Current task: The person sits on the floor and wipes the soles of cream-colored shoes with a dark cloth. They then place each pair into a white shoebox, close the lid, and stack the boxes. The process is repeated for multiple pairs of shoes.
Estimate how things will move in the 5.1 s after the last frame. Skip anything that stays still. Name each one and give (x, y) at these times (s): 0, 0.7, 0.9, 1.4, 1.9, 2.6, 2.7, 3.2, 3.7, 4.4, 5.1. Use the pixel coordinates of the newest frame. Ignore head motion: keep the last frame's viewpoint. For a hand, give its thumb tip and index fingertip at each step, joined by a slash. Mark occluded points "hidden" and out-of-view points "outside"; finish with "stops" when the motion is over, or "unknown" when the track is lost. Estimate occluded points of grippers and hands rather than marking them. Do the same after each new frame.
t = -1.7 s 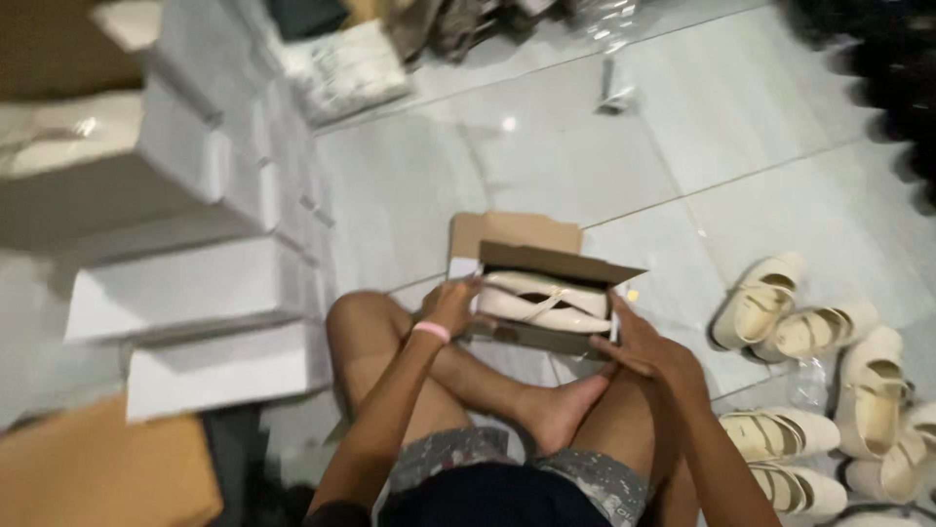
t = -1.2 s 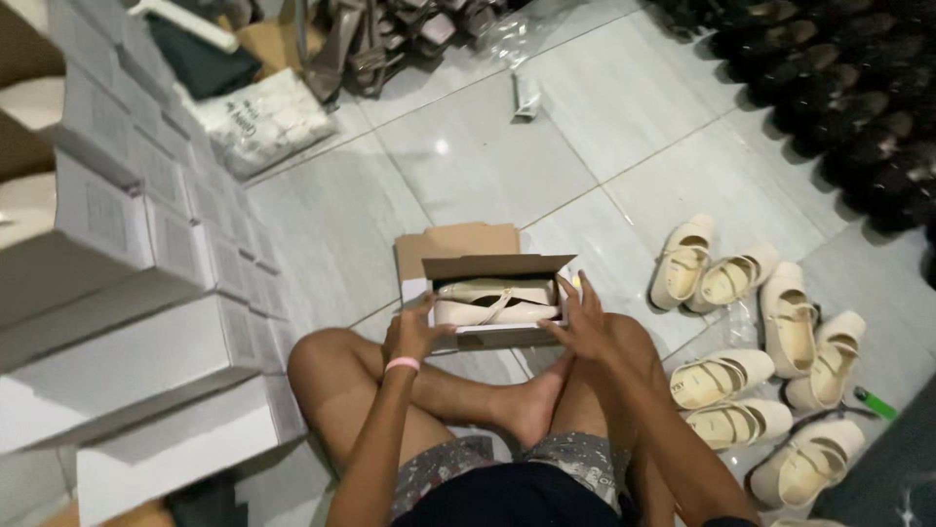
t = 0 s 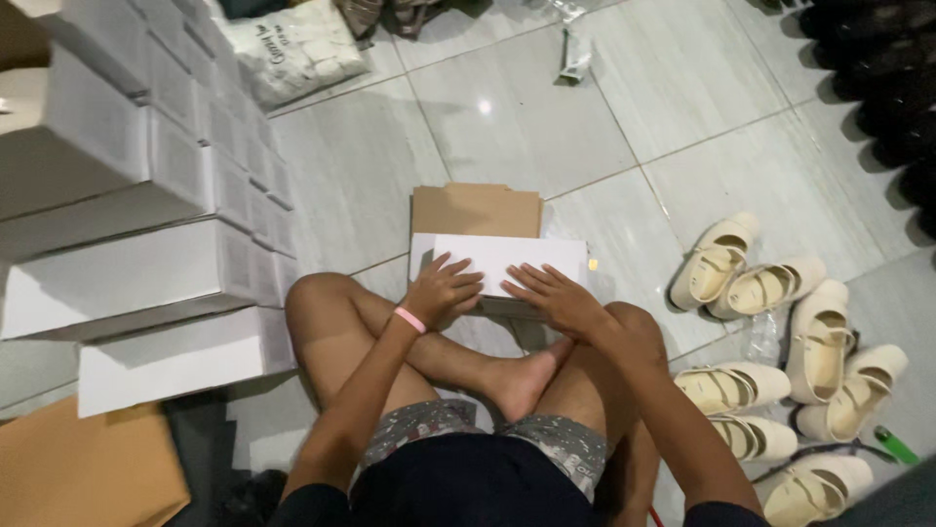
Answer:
white shoebox: (512, 272) (507, 259) (503, 255) (494, 265) (404, 321) (125, 424) (124, 409) (110, 366) stops
white shoebox: (468, 231) (468, 231) (468, 231) (468, 231) (468, 231) (468, 231) (468, 231) (500, 252) (508, 263) (514, 269) (516, 271)
left hand: (475, 299)/(479, 289) (477, 302)/(484, 289) (474, 297)/(485, 286) (463, 295)/(479, 285) (451, 356)/(397, 345) (171, 423)/(165, 429) (182, 427)/(172, 428) (462, 294)/(421, 246) (469, 277)/(439, 240) (431, 279)/(435, 261) (478, 276)/(486, 258)
right hand: (548, 306)/(505, 284) (560, 308)/(525, 277) (557, 305)/(525, 276) (552, 305)/(520, 282) (445, 359)/(462, 279) (469, 361)/(465, 334) (478, 361)/(474, 334) (475, 353)/(473, 339) (501, 325)/(498, 308) (521, 322)/(527, 301) (536, 277)/(546, 262)

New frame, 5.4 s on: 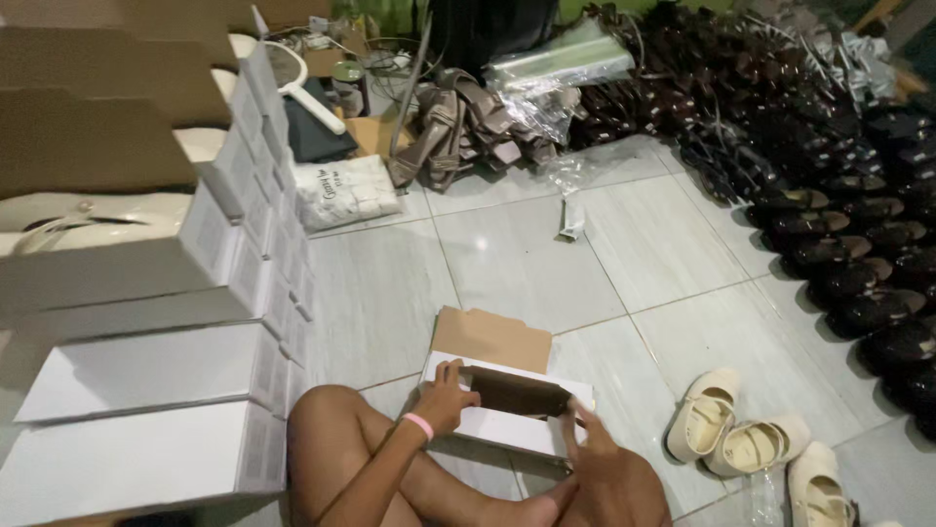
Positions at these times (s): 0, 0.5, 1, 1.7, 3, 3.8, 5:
white shoebox: (512, 407) (505, 413) (512, 412) (481, 415) stops
cream strap shoe: (702, 416) (702, 416) (702, 416) (702, 416) (687, 446) (716, 468) outside
cream strap shoe: (758, 444) (758, 444) (758, 444) (758, 444) (753, 480) (787, 467) (370, 475)
left hand: (458, 406)/(475, 403) (468, 411)/(469, 385) (481, 420)/(467, 404) (443, 360)/(440, 357) (609, 497)/outside (622, 516)/outside outside
right hand: (562, 417)/(574, 398) (543, 439)/(538, 434) (545, 431)/(569, 398) (541, 462)/(527, 433) (698, 451)/(754, 466) (732, 477)/(781, 452) outside/(377, 474)

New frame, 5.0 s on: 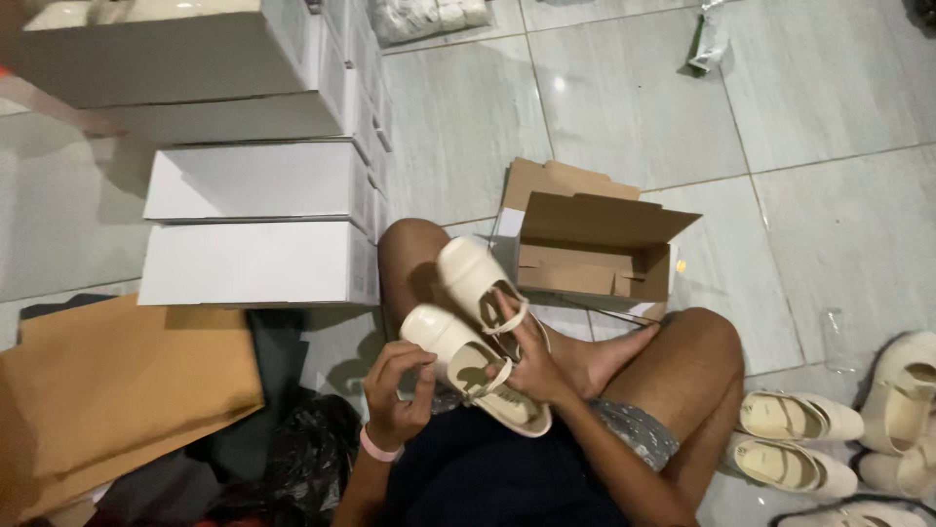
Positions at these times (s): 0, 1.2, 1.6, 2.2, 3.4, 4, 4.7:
cream strap shoe: (474, 369) (583, 461) (567, 429) (551, 385) (504, 339) (498, 341) (483, 343)
cream strap shoe: (491, 296) (472, 329) (472, 329) (472, 329) (464, 319) (474, 323) (477, 326)
left hand: (433, 361)/(429, 353) (461, 341)/(521, 367) (459, 359)/(495, 420) (409, 360)/(505, 367) (388, 308)/(456, 316) (438, 369)/(404, 285) (417, 377)/(424, 307)
right hand: (478, 382)/(494, 296) (588, 420)/(570, 354) (593, 403)/(554, 341) (537, 365)/(556, 313) (548, 344)/(534, 326) (535, 361)/(533, 328) (530, 371)/(535, 306)

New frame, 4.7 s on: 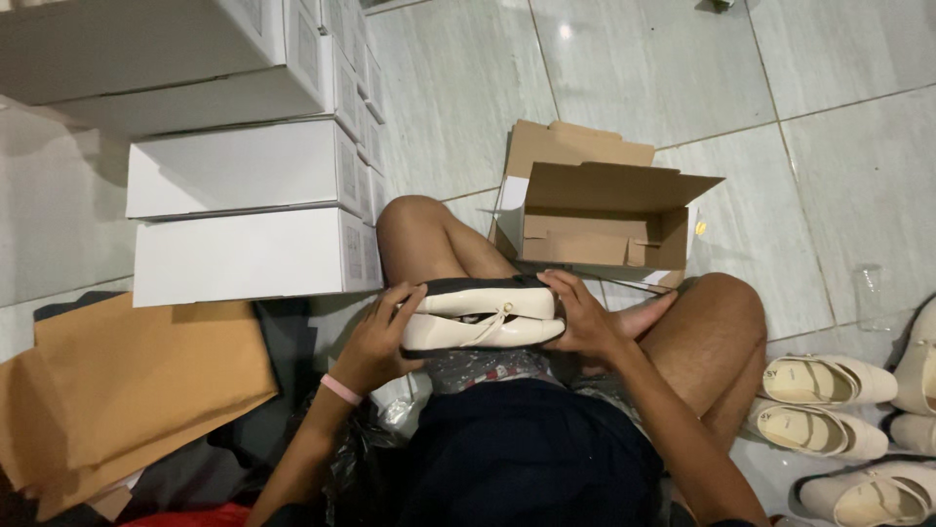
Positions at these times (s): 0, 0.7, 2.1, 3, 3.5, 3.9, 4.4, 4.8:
cream strap shoe: (483, 332) (520, 370) (502, 348) (509, 349) (539, 345) (575, 360) (582, 298) (588, 298)
cream strap shoe: (483, 300) (516, 327) (507, 311) (508, 313) (539, 309) (575, 311) (571, 341) (576, 339)
left hand: (422, 358)/(422, 288) (447, 392)/(404, 311) (460, 378)/(451, 310) (460, 379)/(451, 310) (471, 364)/(469, 293) (497, 377)/(482, 266) (507, 245)/(494, 295) (513, 245)/(497, 301)
right hand: (541, 342)/(543, 275) (599, 365)/(617, 300) (521, 360)/(525, 315) (568, 363)/(577, 275) (615, 363)/(620, 285) (670, 402)/(672, 305) (685, 300)/(641, 317) (690, 301)/(645, 320)

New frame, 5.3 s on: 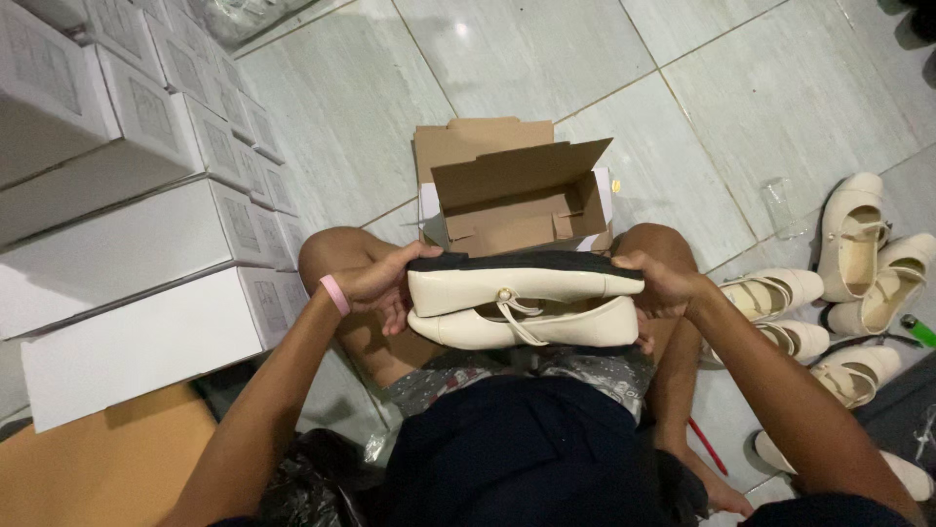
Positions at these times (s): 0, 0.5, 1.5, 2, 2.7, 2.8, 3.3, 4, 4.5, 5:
white shoebox: (521, 202) (521, 202) (521, 202) (540, 211) (534, 212) stops
cream strap shoe: (524, 283) (538, 276) (535, 227) (542, 233) (532, 229) (530, 228) (528, 214) stops
cream strap shoe: (524, 326) (539, 319) (537, 188) (542, 196) (539, 193) (538, 192) (532, 177) stops
left hand: (430, 245)/(437, 296) (435, 237)/(458, 283) (483, 253)/(472, 182) (484, 257)/(475, 196) (475, 242)/(469, 173) (463, 234)/(432, 177) (461, 212)/(455, 171) (481, 228)/(464, 171) stops
right hand: (616, 259)/(596, 314) (638, 246)/(603, 288) (603, 239)/(589, 166) (607, 242)/(586, 173) (595, 238)/(591, 175) (597, 229)/(604, 170) (614, 222)/(620, 180) (596, 234)/(608, 192) (578, 215)/(587, 182) (507, 174)/(494, 126)

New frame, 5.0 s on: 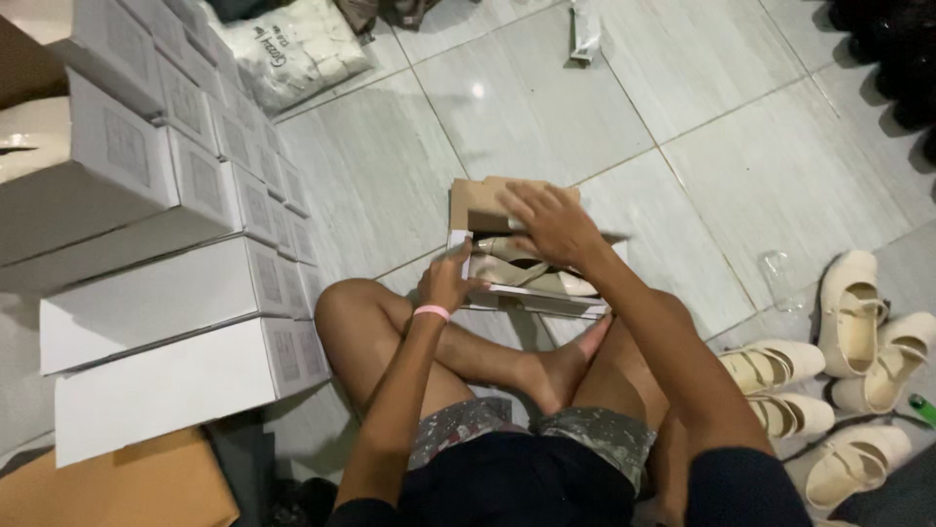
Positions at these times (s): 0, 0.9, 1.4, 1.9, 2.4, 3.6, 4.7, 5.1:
white shoebox: (538, 269) (540, 262) (533, 261) (429, 290) (88, 328) (217, 290) stops
white shoebox: (486, 208) (486, 208) (486, 208) (486, 208) (486, 208) (521, 253) (535, 267) (533, 268)
left hand: (488, 285)/(469, 236) (490, 300)/(508, 286) (494, 291)/(504, 286) (479, 312)/(407, 313) (92, 340)/(105, 327) (487, 283)/(451, 234) (515, 262)/(521, 241) (523, 272)/(504, 265)
right hand: (514, 241)/(502, 197) (576, 300)/(542, 278) (564, 316)/(540, 274) (476, 341)/(487, 249) (482, 358)/(469, 310) (566, 279)/(580, 269) (585, 285)/(589, 270) (589, 265)/(607, 235)

